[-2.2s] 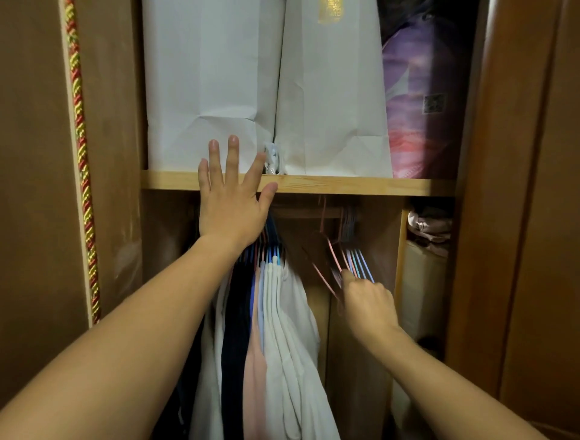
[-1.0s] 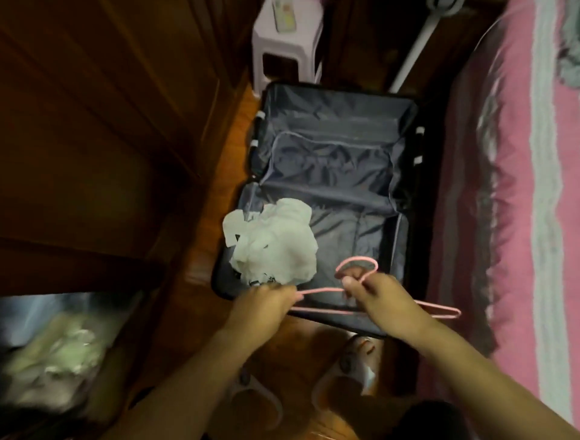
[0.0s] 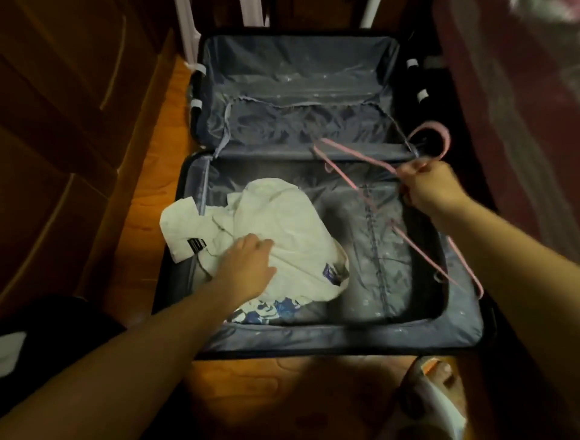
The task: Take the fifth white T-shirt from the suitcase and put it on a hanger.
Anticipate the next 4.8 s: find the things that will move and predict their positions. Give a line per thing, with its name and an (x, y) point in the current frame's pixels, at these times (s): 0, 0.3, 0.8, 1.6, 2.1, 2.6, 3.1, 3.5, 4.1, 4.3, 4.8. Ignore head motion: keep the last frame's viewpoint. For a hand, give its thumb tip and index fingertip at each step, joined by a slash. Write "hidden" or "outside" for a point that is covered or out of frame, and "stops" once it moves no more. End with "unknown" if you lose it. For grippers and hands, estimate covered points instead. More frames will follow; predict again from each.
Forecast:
pink clothes hanger: (403, 198) (396, 222) (371, 197) (328, 187) (292, 125) (335, 125) (391, 49) outside (375, 157) (344, 162) (349, 159)
white T-shirt with small chest logo: (283, 240) (283, 240) (272, 220) (273, 202) (251, 185) (278, 208) (310, 159) (295, 87) (296, 222) (301, 221) (280, 205)
left hand: (277, 265)/(274, 240) (260, 299)/(271, 285) (238, 204)/(201, 190) (224, 126)/(232, 146) (186, 62)/(195, 38) (227, 146)/(279, 133) (283, 169)/(274, 126) outside (230, 192)/(236, 168) (250, 194)/(261, 169) (222, 132)/(231, 147)
right hand: (400, 169)/(396, 181) (396, 196)/(385, 194) (364, 174)/(354, 160) (310, 185)/(301, 164) (291, 158)/(285, 150) (291, 157)/(294, 113) outside outside (371, 108)/(385, 128) (326, 126)/(336, 129) (349, 117)/(348, 142)

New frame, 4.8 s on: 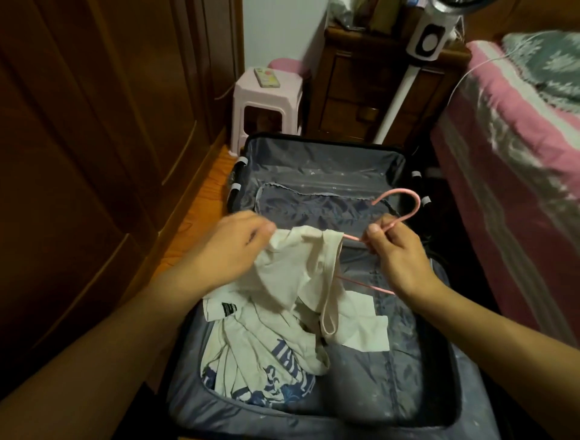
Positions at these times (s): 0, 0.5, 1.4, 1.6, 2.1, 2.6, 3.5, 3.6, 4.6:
pink clothes hanger: (367, 257) (318, 241) (282, 226) (269, 236) (301, 235) (381, 130) hidden hidden hidden
white T-shirt with small chest logo: (304, 286) (306, 297) (299, 277) (295, 283) (288, 281) (341, 182) hidden hidden hidden
left hand: (270, 225)/(273, 235) (292, 235)/(285, 248) (256, 225)/(275, 219) (242, 236)/(257, 229) (276, 224)/(283, 217) (207, 122)/(214, 139) unknown
right hand: (369, 225)/(367, 243) (339, 224)/(347, 226) (408, 268)/(392, 262) (420, 266)/(397, 268) (358, 245)/(356, 239) (449, 110)/(449, 135) unknown

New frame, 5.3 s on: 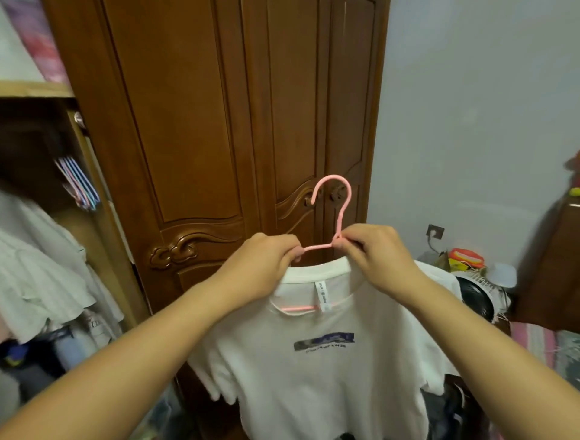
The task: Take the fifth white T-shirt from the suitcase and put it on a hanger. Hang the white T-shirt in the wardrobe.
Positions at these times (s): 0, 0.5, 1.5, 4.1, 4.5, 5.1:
pink clothes hanger: (331, 263) (309, 276) (222, 277) outside outside (159, 415)
white T-shirt with small chest logo: (326, 363) (304, 380) (231, 362) outside stops
left hand: (299, 244)/(298, 260) (286, 258)/(284, 272) (189, 265)/(196, 265) unknown
right hand: (332, 241)/(332, 249) (303, 251)/(302, 257) (233, 261)/(245, 273) outside outside (197, 438)/(204, 421)

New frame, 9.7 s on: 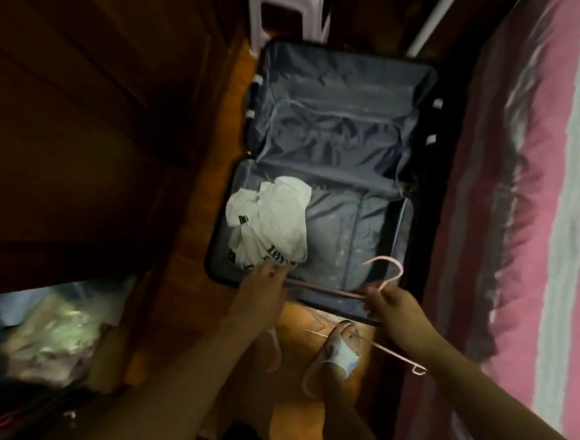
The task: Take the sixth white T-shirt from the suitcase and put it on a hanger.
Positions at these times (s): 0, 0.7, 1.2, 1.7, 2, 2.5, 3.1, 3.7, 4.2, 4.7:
pale pink clothes hanger: (367, 318) (347, 293) (526, 283) hidden hidden hidden hidden hidden hidden hidden
white T-shirt with large blue print: (269, 222) (276, 215) (359, 249) hidden hidden hidden hidden hidden hidden hidden
left hand: (283, 286)/(286, 271) (276, 247)/(280, 248) (274, 112)/(339, 128) unknown
right hand: (369, 290)/(366, 306) (356, 278)/(349, 280) (488, 292)/(506, 293) unknown

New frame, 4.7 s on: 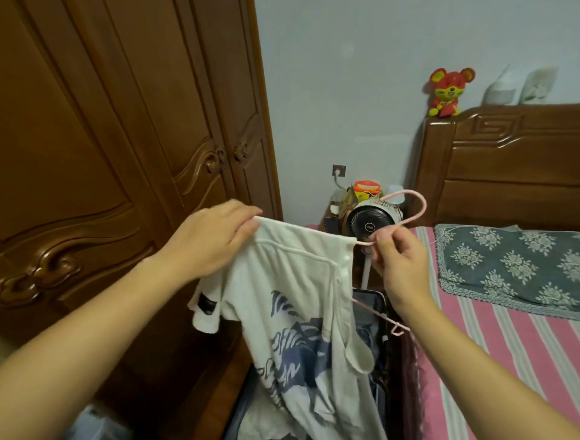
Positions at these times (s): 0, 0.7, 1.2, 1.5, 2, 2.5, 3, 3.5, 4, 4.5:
pale pink clothes hanger: (362, 270) (359, 261) (331, 244) (325, 243) (334, 236) (349, 215) (357, 213) (339, 240) (354, 232) (375, 223)
white T-shirt with large blue print: (295, 327) (276, 316) (292, 320) (286, 333) (276, 296) (317, 287) (310, 350) (332, 350) (310, 330) (323, 329)
left hand: (255, 216)/(261, 209) (271, 164)/(271, 181) (330, 215)/(308, 226) (331, 234)/(305, 215) (322, 270)/(299, 255) (262, 303)/(259, 318) (253, 304)/(239, 272) (209, 286)/(212, 287) (222, 260)/(214, 266) (243, 279)/(248, 274)
right hand: (380, 230)/(371, 241) (380, 221)/(370, 234) (333, 197)/(328, 206) (326, 197)/(320, 209) (322, 177)/(308, 184) (366, 152)/(345, 163) (386, 154)/(369, 172) (340, 188)/(351, 201) (365, 176)/(369, 191) (406, 171)/(397, 189)

